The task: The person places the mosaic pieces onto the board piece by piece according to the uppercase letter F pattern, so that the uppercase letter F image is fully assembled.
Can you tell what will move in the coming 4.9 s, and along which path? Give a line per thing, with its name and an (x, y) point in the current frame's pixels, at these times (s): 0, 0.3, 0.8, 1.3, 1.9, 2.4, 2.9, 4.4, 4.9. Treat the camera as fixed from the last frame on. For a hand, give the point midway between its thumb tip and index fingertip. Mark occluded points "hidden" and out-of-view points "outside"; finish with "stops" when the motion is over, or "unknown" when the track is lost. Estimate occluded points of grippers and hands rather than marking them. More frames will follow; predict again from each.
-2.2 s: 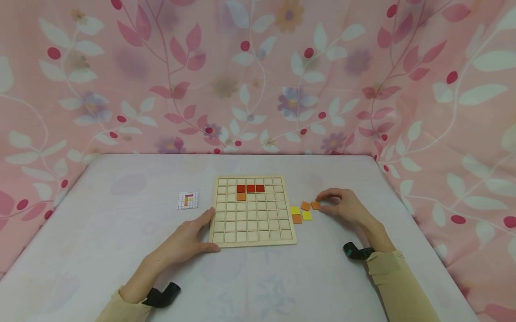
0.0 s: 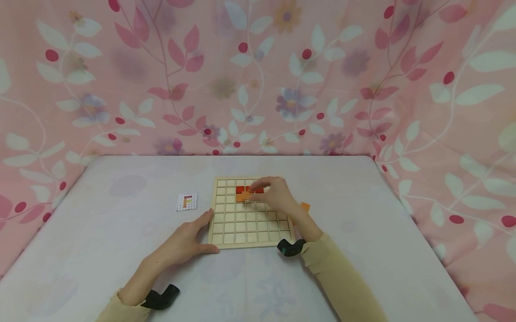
orange square tile: (247, 196) (240, 202) (240, 205) stops
right hand: (246, 196) (241, 200) (239, 205) (239, 206) (240, 206) (240, 206) (241, 204) (308, 205) (306, 206)

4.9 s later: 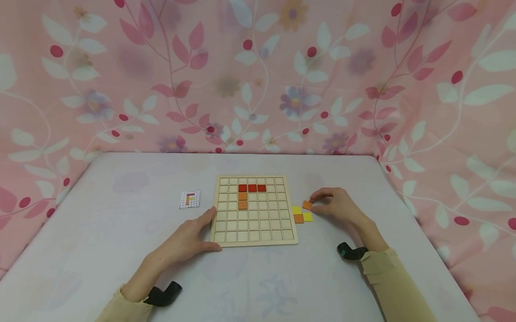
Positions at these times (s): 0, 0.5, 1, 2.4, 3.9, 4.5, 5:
orange square tile: (307, 206) (307, 205) (307, 205) (250, 199) (242, 214) stops
right hand: (309, 206) (309, 206) (308, 205) (252, 200) (242, 214) stops

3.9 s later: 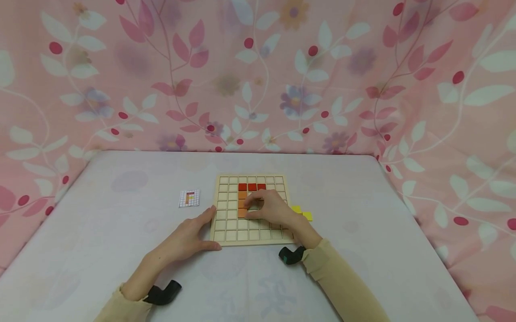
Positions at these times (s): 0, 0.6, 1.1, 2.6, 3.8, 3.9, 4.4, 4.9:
right hand: (242, 213) (242, 214) (243, 213) (301, 215) (299, 215) (299, 215) (299, 215) (300, 207)

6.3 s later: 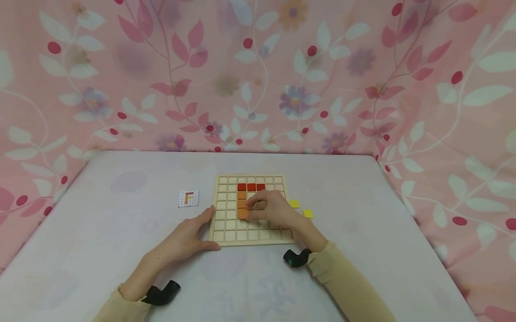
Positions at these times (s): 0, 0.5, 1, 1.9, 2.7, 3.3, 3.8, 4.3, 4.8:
right hand: (244, 214) (241, 221) (241, 223) (243, 221) (293, 197) (295, 203) (295, 204) (295, 203) (298, 198)

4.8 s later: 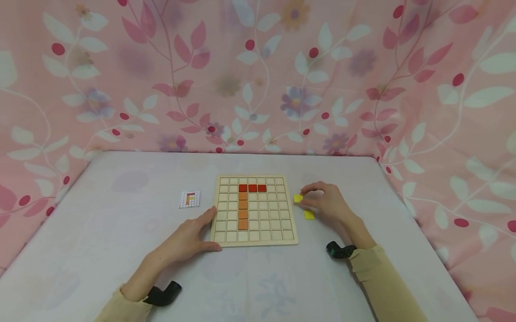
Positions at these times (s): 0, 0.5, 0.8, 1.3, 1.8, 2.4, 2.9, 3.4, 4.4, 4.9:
yellow square tile: (298, 199) (276, 195) (263, 197) (256, 199) (255, 201) (254, 202) stops
right hand: (299, 199) (277, 195) (263, 196) (257, 198) (256, 201) (254, 203) (253, 204) (253, 204) (257, 201) (284, 199)

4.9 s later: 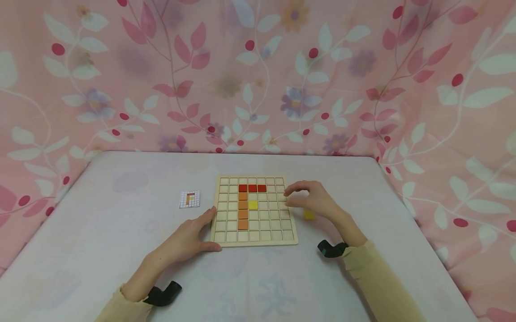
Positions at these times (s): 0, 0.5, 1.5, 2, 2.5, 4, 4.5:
yellow square tile: (309, 215) (309, 215) (309, 214) (308, 214) (308, 214) (262, 200) (263, 203)
right hand: (284, 199) (306, 204) (309, 215) (308, 214) (308, 214) (262, 199) (262, 203)

